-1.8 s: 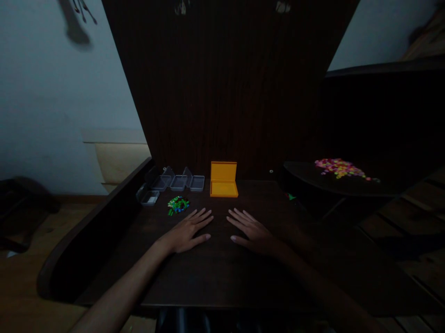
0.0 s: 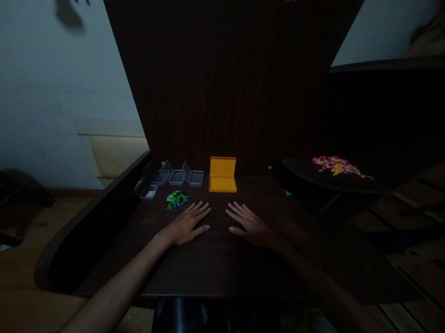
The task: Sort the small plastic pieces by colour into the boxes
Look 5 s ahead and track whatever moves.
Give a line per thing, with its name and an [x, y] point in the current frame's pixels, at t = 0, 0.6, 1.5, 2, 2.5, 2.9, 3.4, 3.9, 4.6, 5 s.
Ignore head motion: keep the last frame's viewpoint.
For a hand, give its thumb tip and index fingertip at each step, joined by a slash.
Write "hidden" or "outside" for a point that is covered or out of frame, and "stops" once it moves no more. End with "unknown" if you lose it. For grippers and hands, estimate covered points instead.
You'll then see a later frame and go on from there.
pile of green, blue and white plastic pieces: [177, 199] [177, 199] [177, 199] [177, 199] [182, 201] [181, 197] [184, 198] [195, 204] [192, 205] [197, 206]

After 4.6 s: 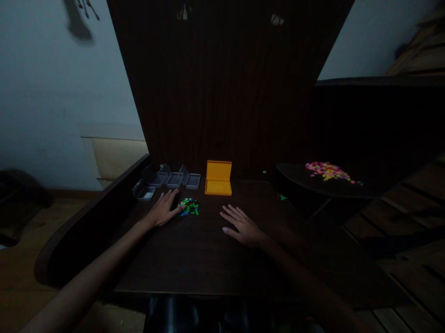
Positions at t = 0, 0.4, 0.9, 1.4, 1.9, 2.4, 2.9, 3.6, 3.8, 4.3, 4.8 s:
pile of green, blue and white plastic pieces: [188, 207] [193, 208] [207, 216] [215, 225] [214, 225] [215, 231] stops
left hand: [184, 207]/[181, 191] [199, 213]/[198, 195] [214, 223]/[216, 207] [221, 232]/[225, 213] [218, 236]/[223, 212] [222, 243]/[227, 218] [224, 245]/[230, 216] unknown

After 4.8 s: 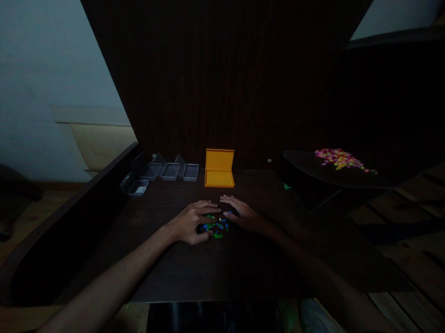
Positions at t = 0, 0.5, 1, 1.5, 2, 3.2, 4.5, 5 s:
left hand: [211, 234]/[221, 224] [212, 230]/[220, 222] [212, 233]/[220, 225] [213, 235]/[221, 226] [211, 217]/[216, 206] [211, 214]/[218, 206] [205, 210]/[213, 203] [206, 211]/[212, 200]
right hand: [224, 214]/[218, 202] [222, 211]/[218, 205] [223, 210]/[220, 206] [222, 211]/[220, 206] [222, 211]/[220, 206] [225, 208]/[221, 209] [218, 232]/[208, 216] [218, 233]/[209, 217]

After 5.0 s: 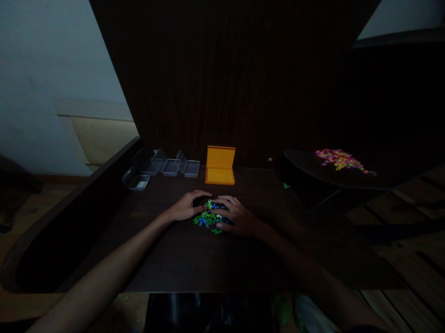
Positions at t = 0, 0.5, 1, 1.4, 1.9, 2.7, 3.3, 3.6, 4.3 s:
left hand: [206, 207]/[213, 196] [207, 209]/[213, 197] [209, 206]/[215, 198] [210, 209]/[215, 197] [207, 206]/[213, 199] [199, 200]/[211, 202] [195, 206]/[211, 209] [197, 205]/[213, 209] [216, 225]/[222, 205]
right hand: [217, 228]/[209, 213] [218, 225]/[209, 208] [217, 226]/[210, 206] [217, 225]/[210, 205] [217, 222]/[212, 199] [216, 223]/[210, 204] [221, 215]/[214, 204] [223, 214]/[215, 202] [220, 220]/[215, 202]

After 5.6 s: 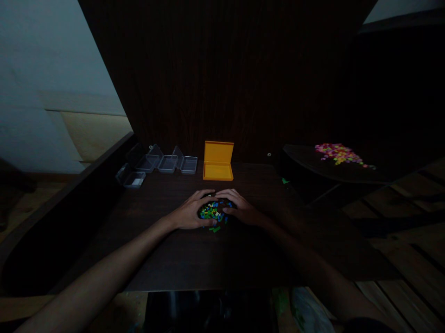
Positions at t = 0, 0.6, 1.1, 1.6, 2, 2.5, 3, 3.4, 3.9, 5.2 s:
left hand: [216, 223]/[220, 200] [216, 225]/[220, 199] [215, 213]/[220, 201] [214, 213]/[219, 201] [213, 210]/[219, 201] [210, 204]/[217, 200] [206, 199]/[213, 197] [209, 206]/[217, 198] stops
right hand: [222, 210]/[214, 199] [221, 211]/[214, 198] [220, 211]/[214, 199] [221, 211]/[214, 199] [221, 211]/[214, 199] [221, 209]/[214, 199] [227, 204]/[220, 199] [231, 202]/[228, 203] [231, 203]/[227, 204] [231, 214]/[228, 205]

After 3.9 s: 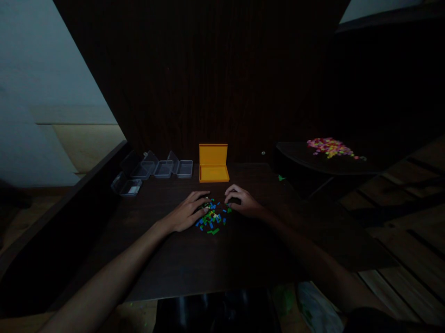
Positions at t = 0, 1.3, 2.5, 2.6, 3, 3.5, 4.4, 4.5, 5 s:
left hand: [208, 210]/[214, 203] [209, 208]/[214, 200] [209, 208]/[214, 200] [208, 208]/[214, 200] [208, 207]/[213, 199] [208, 207]/[213, 200] [206, 205]/[211, 193] [206, 204]/[211, 193] [206, 204]/[208, 189]
right hand: [228, 204]/[225, 205] [229, 215]/[226, 206] [231, 208]/[227, 207] [231, 208]/[228, 208] [232, 211]/[230, 211] [232, 216]/[228, 213] [228, 214]/[227, 216] stops

